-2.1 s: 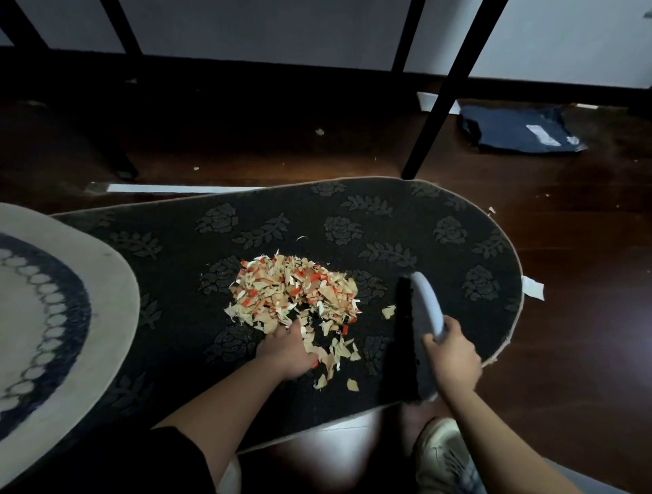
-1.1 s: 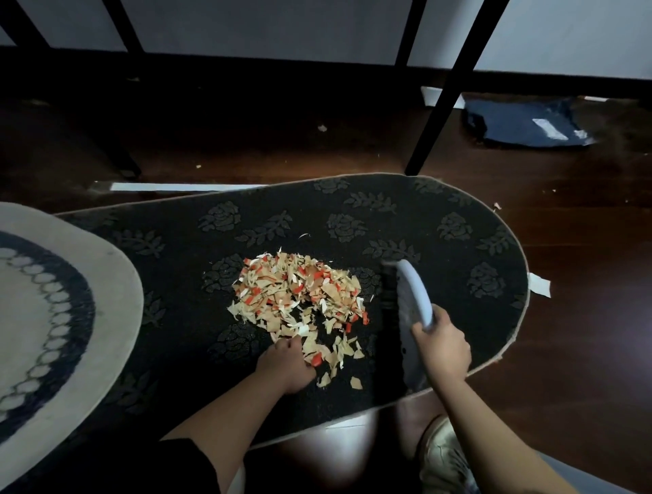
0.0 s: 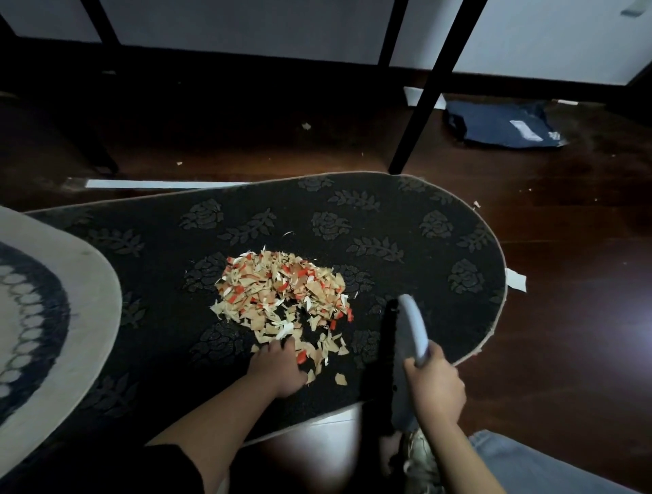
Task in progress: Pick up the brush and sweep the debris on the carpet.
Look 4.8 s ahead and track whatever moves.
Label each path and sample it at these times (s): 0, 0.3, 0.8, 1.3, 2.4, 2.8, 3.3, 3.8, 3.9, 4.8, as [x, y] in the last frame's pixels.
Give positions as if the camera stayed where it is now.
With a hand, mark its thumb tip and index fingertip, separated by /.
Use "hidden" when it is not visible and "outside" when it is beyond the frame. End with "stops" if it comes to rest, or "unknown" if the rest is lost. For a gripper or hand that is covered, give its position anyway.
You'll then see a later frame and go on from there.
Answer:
pale blue hand brush: [406, 353] [387, 337] [405, 319] [378, 317] [418, 330] [418, 325] [383, 328] [428, 331] [424, 336] [401, 343]
right hand: [410, 358]/[423, 347] [397, 345]/[409, 326] [410, 325]/[420, 312] [386, 335]/[397, 310] [425, 340]/[437, 329] [431, 338]/[444, 323] [395, 327]/[404, 319] [446, 337]/[464, 333] [440, 343]/[459, 339] [420, 353]/[430, 348]

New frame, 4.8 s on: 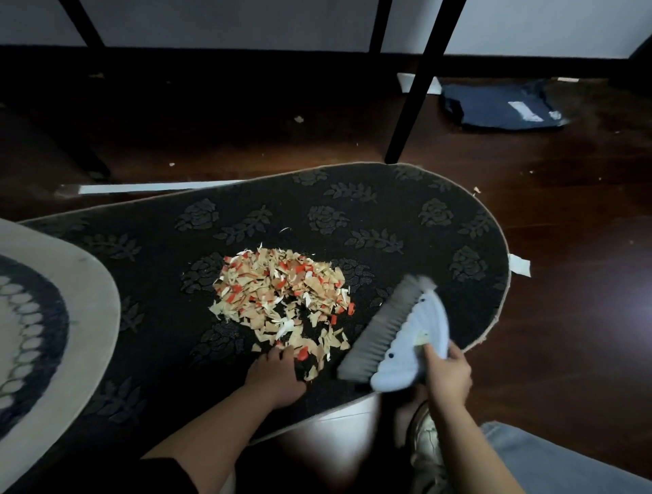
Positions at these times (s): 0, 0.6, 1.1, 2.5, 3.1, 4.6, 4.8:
pale blue hand brush: [403, 335] [431, 334] [354, 354] [421, 340] [420, 346] [385, 346] [374, 345]
left hand: [304, 379]/[290, 340] [302, 374]/[286, 333] [291, 372]/[276, 335] stops
right hand: [422, 345]/[433, 339] [449, 339]/[463, 330] [376, 355]/[385, 338] [431, 343]/[443, 331] [436, 346]/[448, 336] [387, 346]/[400, 329] [382, 341]/[395, 318]

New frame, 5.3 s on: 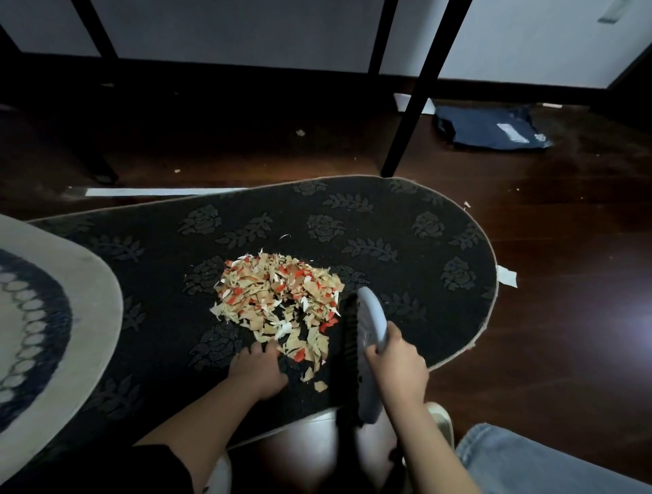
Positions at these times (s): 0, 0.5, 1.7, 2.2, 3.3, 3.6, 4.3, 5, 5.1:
pale blue hand brush: [367, 344] [382, 332] [324, 325] [327, 343] [336, 333] [325, 329] [324, 322] [306, 319] [306, 310]
left hand: [287, 373]/[273, 334] [279, 353]/[262, 311] [238, 362]/[219, 333] [239, 370]/[219, 344] [240, 380]/[224, 369] [241, 381]/[225, 365] [237, 385]/[222, 372] stops
right hand: [374, 340]/[387, 323] [392, 321]/[394, 295] [355, 322]/[333, 305] [354, 338]/[333, 326] [366, 327]/[345, 314] [353, 325]/[335, 313] [354, 320]/[336, 307] [333, 314]/[316, 297] [335, 306]/[319, 289]

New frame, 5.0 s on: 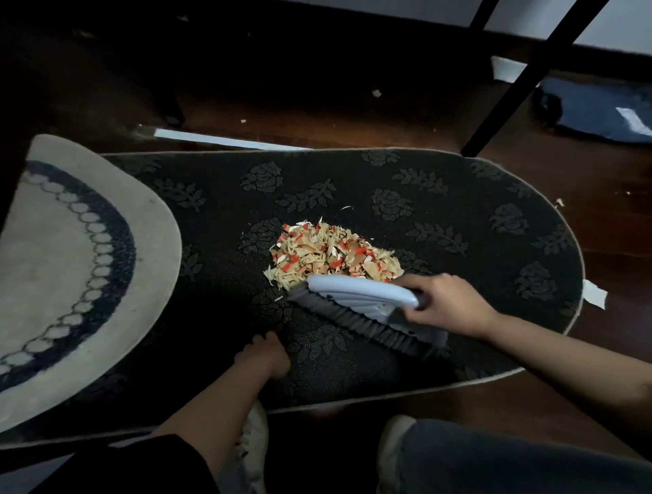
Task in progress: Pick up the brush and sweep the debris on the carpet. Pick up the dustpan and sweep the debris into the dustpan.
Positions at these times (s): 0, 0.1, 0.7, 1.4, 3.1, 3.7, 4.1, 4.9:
pale blue hand brush: [371, 306] [374, 297] [398, 256] [411, 209] outside outside outside [159, 187]
left hand: [280, 355]/[266, 337] [280, 354]/[266, 337] [288, 307]/[277, 309] [210, 184]/[197, 178] outside unknown
right hand: [403, 306]/[385, 283] [408, 298]/[391, 276] [416, 239]/[404, 218] [402, 157]/[411, 139] outside outside outside [129, 143]/[154, 101]

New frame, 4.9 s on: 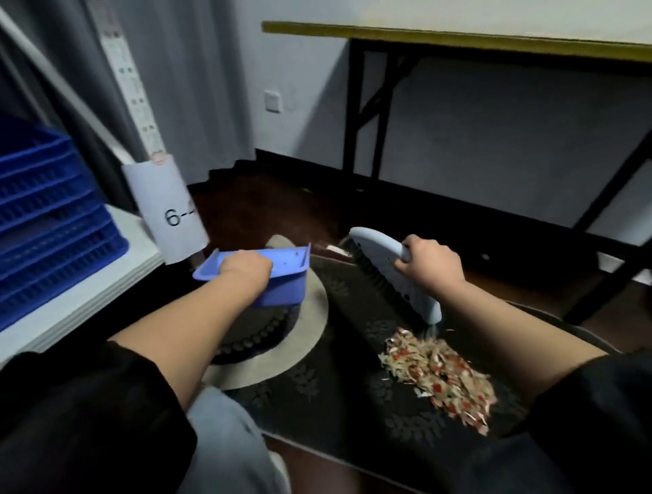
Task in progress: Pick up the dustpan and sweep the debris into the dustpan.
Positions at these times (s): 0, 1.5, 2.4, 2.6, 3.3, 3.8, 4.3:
pale blue hand brush: [394, 273] [522, 382] [479, 379] [467, 370] [404, 346] [482, 368] [433, 367]
blue plastic dustpan: [267, 273] [359, 339] [349, 351] [354, 351] [364, 355] [361, 364] [362, 365]
pile of tan, red and white paper scraps: [440, 376] [440, 376] [423, 364] [418, 361] [385, 373] [386, 376] [376, 375]
left hand: [254, 270]/[259, 267] [344, 329]/[341, 329] [321, 339]/[305, 329] [327, 338]/[309, 320] [338, 341]/[320, 324] [334, 350]/[317, 333] [334, 349]/[316, 331]
right hand: [396, 256]/[405, 244] [534, 370]/[544, 370] [487, 365]/[493, 367] [473, 359]/[480, 359] [426, 350]/[419, 339] [490, 373]/[502, 366] [438, 373]/[451, 364]

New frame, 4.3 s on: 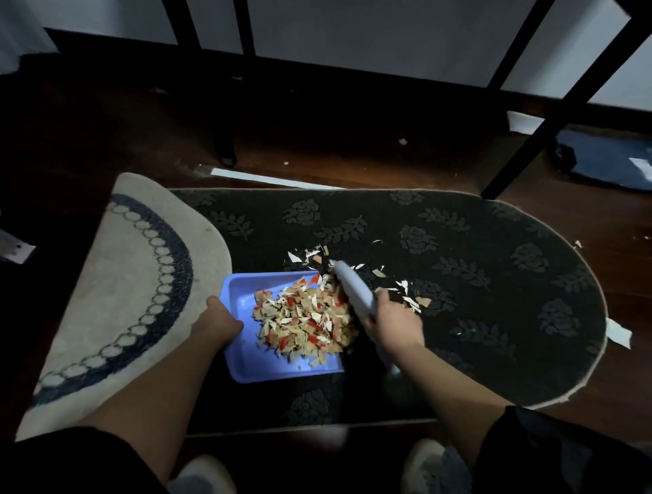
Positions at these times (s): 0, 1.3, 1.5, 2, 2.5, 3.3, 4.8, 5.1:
pale blue hand brush: [362, 305] [421, 307] [381, 307] [445, 313] [365, 310] [357, 312] [413, 322] [375, 331]
blue plastic dustpan: [280, 326] [288, 326] [289, 326] [290, 326] [289, 326] [289, 326] [282, 335] [281, 340]
pile of tan, red and white paper scraps: [305, 319] [297, 324] [299, 323] [300, 323] [297, 324] [296, 324] [291, 334] [289, 339]
left hand: [239, 320]/[210, 302] [260, 321]/[224, 306] [259, 321]/[225, 307] [259, 318]/[224, 305] [262, 321]/[226, 308] [259, 322]/[222, 308] [249, 333]/[212, 317] [248, 339]/[209, 319]
right hand: [368, 312]/[381, 295] [425, 305]/[440, 301] [386, 315]/[399, 301] [448, 309]/[466, 306] [372, 309]/[384, 294] [368, 316]/[375, 299] [418, 322]/[431, 307] [382, 332]/[397, 322]

